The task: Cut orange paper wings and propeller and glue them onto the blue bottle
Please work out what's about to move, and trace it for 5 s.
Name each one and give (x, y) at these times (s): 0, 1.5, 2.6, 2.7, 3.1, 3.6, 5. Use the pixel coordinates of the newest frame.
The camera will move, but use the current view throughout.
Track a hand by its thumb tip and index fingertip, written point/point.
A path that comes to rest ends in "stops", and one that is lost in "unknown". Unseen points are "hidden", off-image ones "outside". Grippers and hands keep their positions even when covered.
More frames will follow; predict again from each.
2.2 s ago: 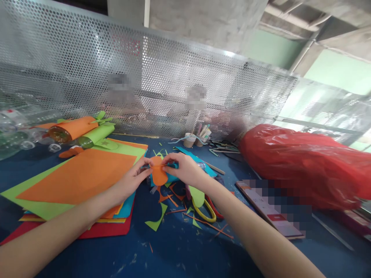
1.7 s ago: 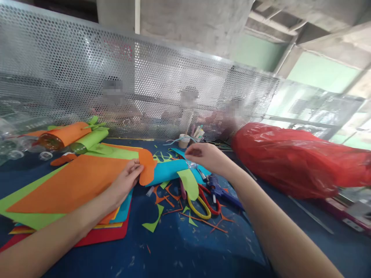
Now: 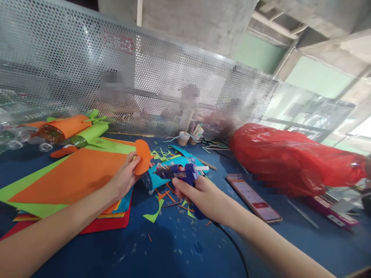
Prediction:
dark blue glue gun: (183, 174) (176, 169) (184, 169) (183, 169) (176, 171) (183, 168) (215, 190)
right hand: (171, 179)/(180, 195) (166, 175)/(177, 193) (175, 174)/(181, 188) (174, 174)/(177, 186) (166, 179)/(180, 196) (173, 174)/(176, 185) (205, 178)/(205, 177)

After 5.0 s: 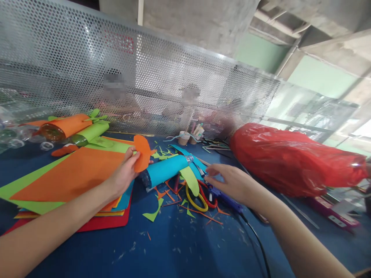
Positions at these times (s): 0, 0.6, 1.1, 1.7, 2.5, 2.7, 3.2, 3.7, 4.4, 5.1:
orange paper tail cutout: (142, 153) (152, 151) (177, 144) (155, 166) stops
left hand: (143, 152)/(140, 153) (143, 151)/(145, 152) (157, 182)/(151, 159) (157, 183)/(151, 157) stops
right hand: (205, 178)/(205, 176) (158, 151)/(159, 152) (177, 147)/(175, 146) (160, 166)/(160, 167) (158, 166)/(160, 167) (158, 166)/(159, 168) (158, 166)/(159, 167) (158, 167)/(158, 167) (164, 163)/(162, 159) (157, 167)/(161, 168)

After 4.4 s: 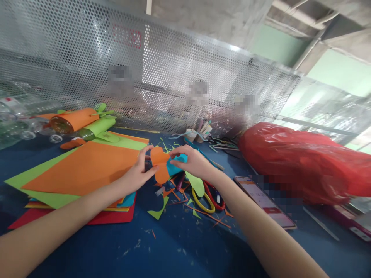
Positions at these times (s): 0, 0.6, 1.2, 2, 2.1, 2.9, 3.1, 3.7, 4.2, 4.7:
orange paper tail cutout: (160, 164) (161, 164) (161, 164) (161, 164) (161, 164) (164, 167) (163, 164) (163, 165) (169, 168) (159, 171)
blue paper-wrapped bottle with green wings: (176, 164) (174, 166) (173, 164) (174, 163) (174, 163) (181, 161) (181, 160) (183, 150) (186, 148) (180, 150)
left hand: (158, 165)/(153, 148) (159, 169)/(158, 158) (158, 167)/(158, 162) (157, 167)/(159, 160) (157, 166)/(158, 161) (161, 180)/(163, 162) (156, 178)/(162, 158) (163, 180)/(161, 154) (162, 163)/(157, 147) (155, 161)/(157, 155)
right hand: (171, 160)/(168, 157) (164, 164)/(167, 166) (163, 164)/(167, 165) (163, 165)/(164, 163) (163, 166)/(163, 162) (200, 145)/(199, 148) (199, 146)/(198, 146) (197, 137)/(190, 141) (202, 132)/(198, 133) (196, 136)/(198, 137)

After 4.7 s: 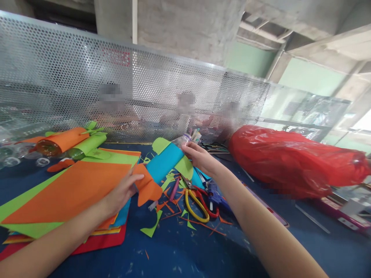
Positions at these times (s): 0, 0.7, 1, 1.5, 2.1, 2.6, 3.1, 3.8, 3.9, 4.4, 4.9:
orange paper tail cutout: (146, 185) (145, 175) (141, 170) (138, 166) (132, 158) (138, 140) (146, 148) stops
blue paper-wrapped bottle with green wings: (165, 162) (166, 161) (164, 161) (162, 160) (156, 158) (156, 149) (157, 159) stops
purple pen: (174, 190) (174, 190) (174, 190) (174, 190) (174, 190) (174, 190) (174, 190) (178, 194) (182, 192) (169, 193) (166, 190)
small translucent pen cap: (153, 205) (153, 205) (153, 205) (153, 205) (153, 205) (153, 205) (153, 197) (153, 187) (150, 183) (151, 181) (153, 184)
left hand: (143, 175)/(145, 169) (141, 167)/(143, 160) (137, 164)/(143, 159) (134, 161)/(139, 159) (123, 158)/(131, 158) (122, 159)/(134, 162) (158, 202)/(162, 196) (152, 184)/(154, 184) (151, 180)/(151, 181) (150, 180)/(150, 179) (152, 183)/(152, 180)
right hand: (181, 146)/(183, 147) (183, 147)/(181, 149) (186, 146)/(186, 149) (184, 148)/(187, 151) (181, 151)/(183, 153) (180, 151)/(178, 151) (173, 164)/(172, 162) (173, 193)/(172, 194) (177, 193)/(178, 191) (178, 201)/(178, 197) (174, 196)/(170, 193)

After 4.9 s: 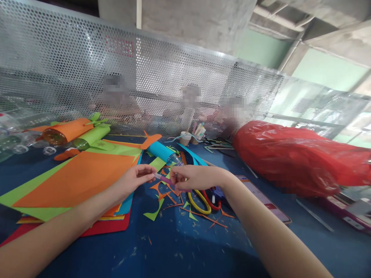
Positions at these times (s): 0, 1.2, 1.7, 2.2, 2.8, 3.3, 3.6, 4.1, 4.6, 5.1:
dark blue glue gun: (218, 192) (218, 192) (218, 192) (218, 192) (218, 192) (217, 183) stops
purple pen: (170, 182) (156, 178) (151, 179) (163, 181) (179, 184) stops
small translucent pen cap: (157, 176) (146, 176) hidden hidden hidden hidden hidden hidden hidden hidden
large orange paper sheet: (78, 180) (78, 180) (78, 180) (78, 180) (78, 186) (96, 215) (109, 237) (110, 233) (115, 217) (121, 209)
large light green paper sheet: (42, 213) (42, 213) (42, 213) (42, 213) (42, 213) (55, 195) (63, 185) (60, 181) (53, 213) (61, 193)
left hand: (156, 174)/(156, 172) (152, 165)/(152, 180) (149, 161)/(138, 184) (146, 157)/(149, 165) (135, 190)/(131, 178) unknown
right hand: (178, 188)/(174, 185) (161, 178)/(160, 180) (154, 181)/(152, 187) unknown

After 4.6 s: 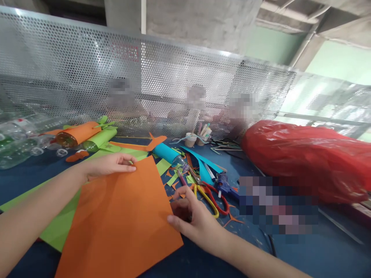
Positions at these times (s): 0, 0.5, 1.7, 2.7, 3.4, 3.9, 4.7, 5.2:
large orange paper sheet: (121, 219) (127, 211) (137, 207) (134, 210) (132, 206) (131, 206) (139, 198) (140, 201)
large light green paper sheet: (64, 212) (73, 193) stops
left hand: (137, 168)/(139, 168) (141, 159)/(142, 158) (164, 263)/(161, 238) unknown
right hand: (167, 216)/(174, 204) (171, 213)/(160, 201) (169, 230)/(159, 230) (184, 219)/(171, 217) (181, 211)/(165, 207) (181, 202)/(166, 199) (173, 214)/(172, 209) (176, 215)/(171, 204)

